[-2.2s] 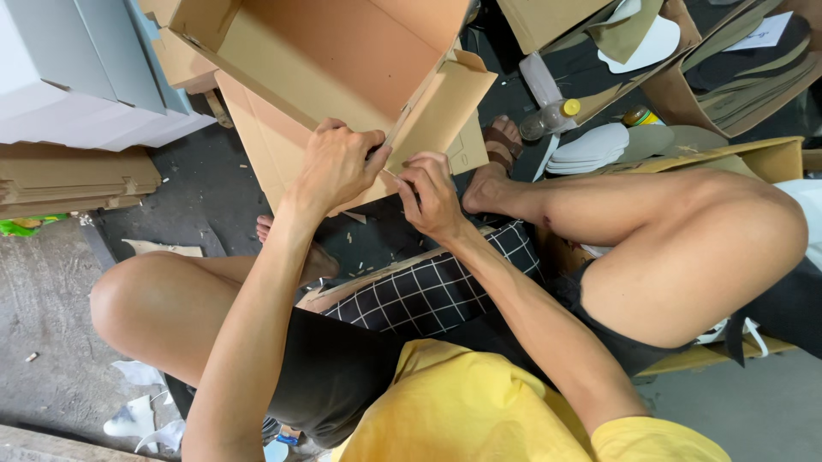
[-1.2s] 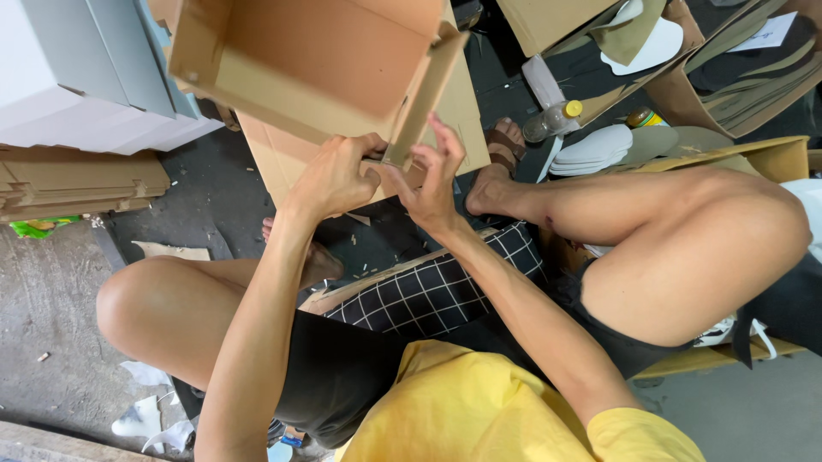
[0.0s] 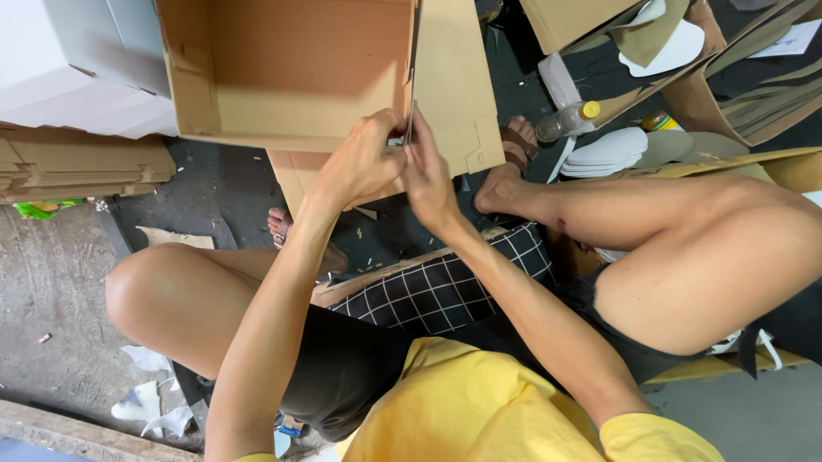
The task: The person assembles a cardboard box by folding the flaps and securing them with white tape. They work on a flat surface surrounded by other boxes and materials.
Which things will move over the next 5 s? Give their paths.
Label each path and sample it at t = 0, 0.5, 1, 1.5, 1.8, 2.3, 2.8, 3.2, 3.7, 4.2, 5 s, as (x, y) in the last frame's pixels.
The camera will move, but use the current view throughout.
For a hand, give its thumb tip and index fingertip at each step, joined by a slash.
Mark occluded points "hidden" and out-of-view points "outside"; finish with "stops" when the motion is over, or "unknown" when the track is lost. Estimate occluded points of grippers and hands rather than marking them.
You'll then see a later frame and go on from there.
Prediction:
white cardboard shoebox with brown interior: (295, 64) (281, 80) (280, 88) (280, 78) (275, 68) (294, 47) (309, 25) (318, 4) (313, 13) (327, 53) (340, 97)
left hand: (401, 154)/(409, 138) (391, 147)/(408, 135) (389, 159)/(404, 146) (394, 152)/(400, 154) (380, 154)/(388, 157) (408, 84)/(418, 45) (427, 94)/(441, 67) (419, 76)/(430, 74) (403, 78)/(404, 81) (408, 69)/(429, 59) (402, 73)/(414, 68)
right hand: (407, 167)/(414, 105) (401, 153)/(408, 143) (406, 152)/(403, 147) (404, 143)/(401, 142) (380, 27)/outside (410, 57)/(408, 35) (431, 71)/(430, 71) (448, 77)/(436, 59) (449, 82)/(434, 64) (442, 89)/(432, 76) (441, 92)/(434, 85)

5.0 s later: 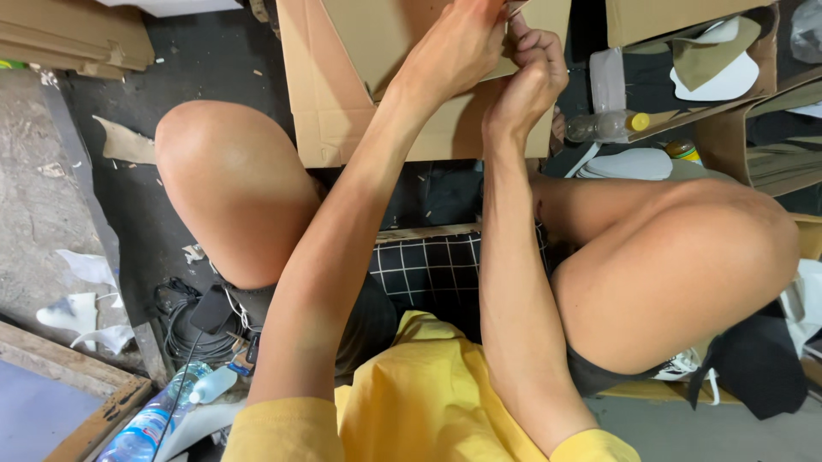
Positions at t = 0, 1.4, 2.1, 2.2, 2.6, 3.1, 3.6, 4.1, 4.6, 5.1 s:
white cardboard shoebox with brown interior: (405, 32) (401, 34) (397, 28) (397, 27) (398, 26) (385, 21) (389, 16) (392, 14) outside (373, 5)
left hand: (488, 25)/(506, 23) (485, 25)/(479, 36) (491, 29)/(522, 6) (491, 28)/(523, 4) (503, 36)/(532, 13) (488, 23)/(521, 2) (499, 34)/(526, 6) (514, 36)/(532, 11) (544, 29)/outside outside
right hand: (520, 61)/(518, 51) (519, 34)/(523, 31) (534, 39)/(533, 36) (533, 38)/(531, 36) (535, 40)/(530, 42) (527, 38)/(522, 10) (524, 26)/(521, 11) (537, 28)/(521, 12) (521, 31)/(527, 21) (524, 21)/outside

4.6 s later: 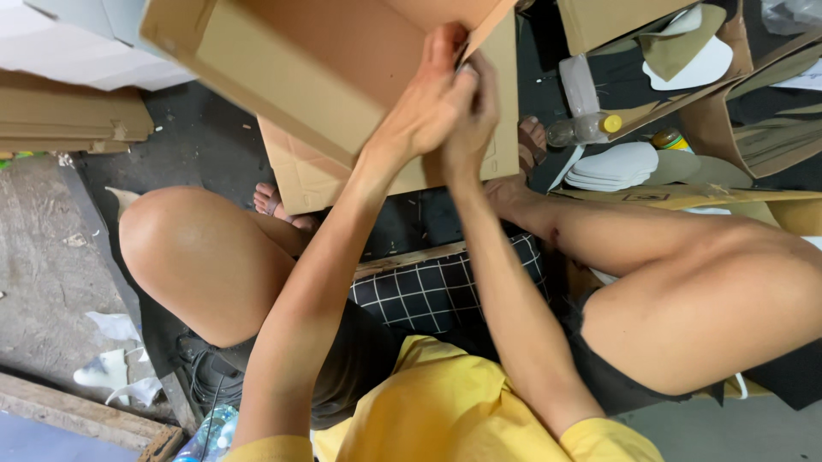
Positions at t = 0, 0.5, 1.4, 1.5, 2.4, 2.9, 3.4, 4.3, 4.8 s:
white cardboard shoebox with brown interior: (327, 58) (316, 69) (314, 89) (308, 86) (331, 73) (384, 18) (405, 53) (401, 69) (401, 73)
left hand: (472, 69)/(472, 36) (443, 39)/(463, 17) (418, 38)/(418, 14) (419, 12)/outside (259, 152)/(196, 100) (378, 211)/(323, 184) (287, 103)/(258, 89) outside (256, 4)/(252, 25)
right hand: (453, 73)/(462, 60) (459, 60)/(474, 12) (453, 60)/(444, 20) (440, 75)/(441, 32) (410, 76)/(413, 38) (427, 200)/(445, 168) (540, 89)/(549, 53) outside (501, 5)/(523, 12)

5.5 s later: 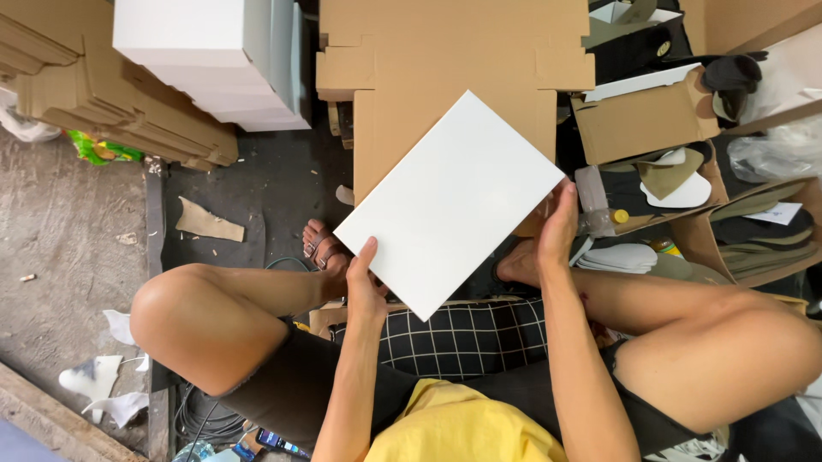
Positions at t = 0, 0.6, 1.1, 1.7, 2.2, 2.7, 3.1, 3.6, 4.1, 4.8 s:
white cardboard shoebox with brown interior: (450, 203) outside outside outside stops
flat brown die-cut cardboard box blank: (450, 64) (450, 64) (450, 64) (450, 64) (450, 64) (450, 64) (450, 64) (450, 64) (450, 64) (454, 104)
left hand: (376, 235)/(365, 240) outside outside/(109, 49) (369, 205)/(375, 150) (410, 195)/(434, 163) (466, 209)/(451, 164) (476, 203)/(453, 160) (439, 170)/(423, 139) (427, 227)/(412, 189) (407, 237)/(413, 201)
right hand: (571, 178)/(554, 164) (518, 214)/(514, 203) (495, 213)/(491, 207) (443, 212)/(441, 167) (463, 215)/(460, 198) (490, 204)/(470, 195) (487, 202)/(475, 193) (479, 187)/(473, 162) (455, 234)/(440, 198) (452, 235)/(442, 201)

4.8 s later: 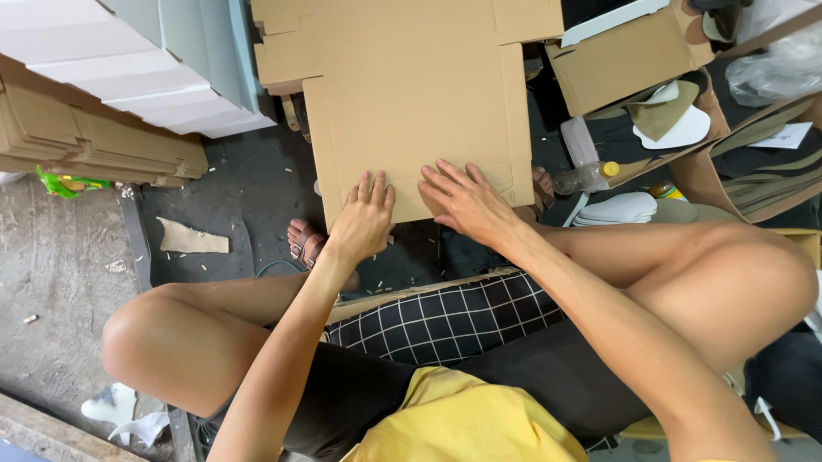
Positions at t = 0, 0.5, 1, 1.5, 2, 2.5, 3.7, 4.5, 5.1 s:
flat brown die-cut cardboard box blank: (411, 80) (414, 84) (408, 87) (409, 83) (407, 72) (404, 73) (409, 80) (407, 86) (419, 101)
left hand: (390, 227)/(391, 189) (382, 222)/(398, 209) (387, 190)/(388, 172) (384, 207)/(391, 197) (380, 165)/(374, 146) (381, 172)/(375, 174) (352, 214)/(321, 196) (349, 201)/(349, 195) (342, 186)/(346, 161)
right hand: (436, 219)/(420, 185) (441, 205)/(430, 202) (429, 182)/(437, 164) (450, 201)/(446, 192) (431, 157)/(425, 140) (426, 177)/(430, 171) (499, 170)/(534, 146) (502, 167)/(504, 158) (530, 162)/(538, 127)

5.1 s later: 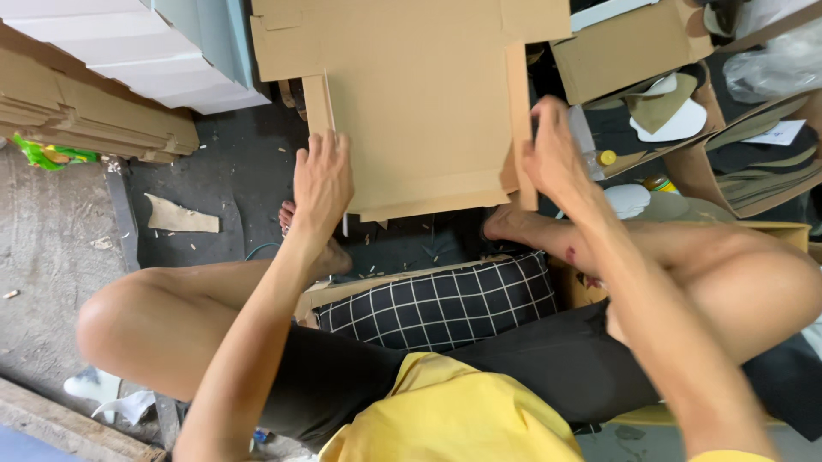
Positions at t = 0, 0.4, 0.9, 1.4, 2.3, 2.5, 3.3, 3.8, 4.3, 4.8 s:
left hand: (335, 166)/(340, 140) (356, 228)/(360, 224) (302, 166)/(308, 177) (338, 180)/(339, 178) (369, 204)/(371, 200) (361, 207)/(365, 203) (358, 172)/(365, 161) (365, 173)/(371, 178) (358, 176)/(371, 160) (367, 194)/(368, 170)
right hand: (526, 147)/(535, 111) (546, 179)/(515, 172) (525, 148)/(518, 149) (513, 149)/(511, 148) (480, 174)/(480, 173) (480, 181)/(484, 179) (487, 149)/(482, 142) (476, 154)/(471, 152) (481, 154)/(476, 153) (473, 182)/(474, 152)

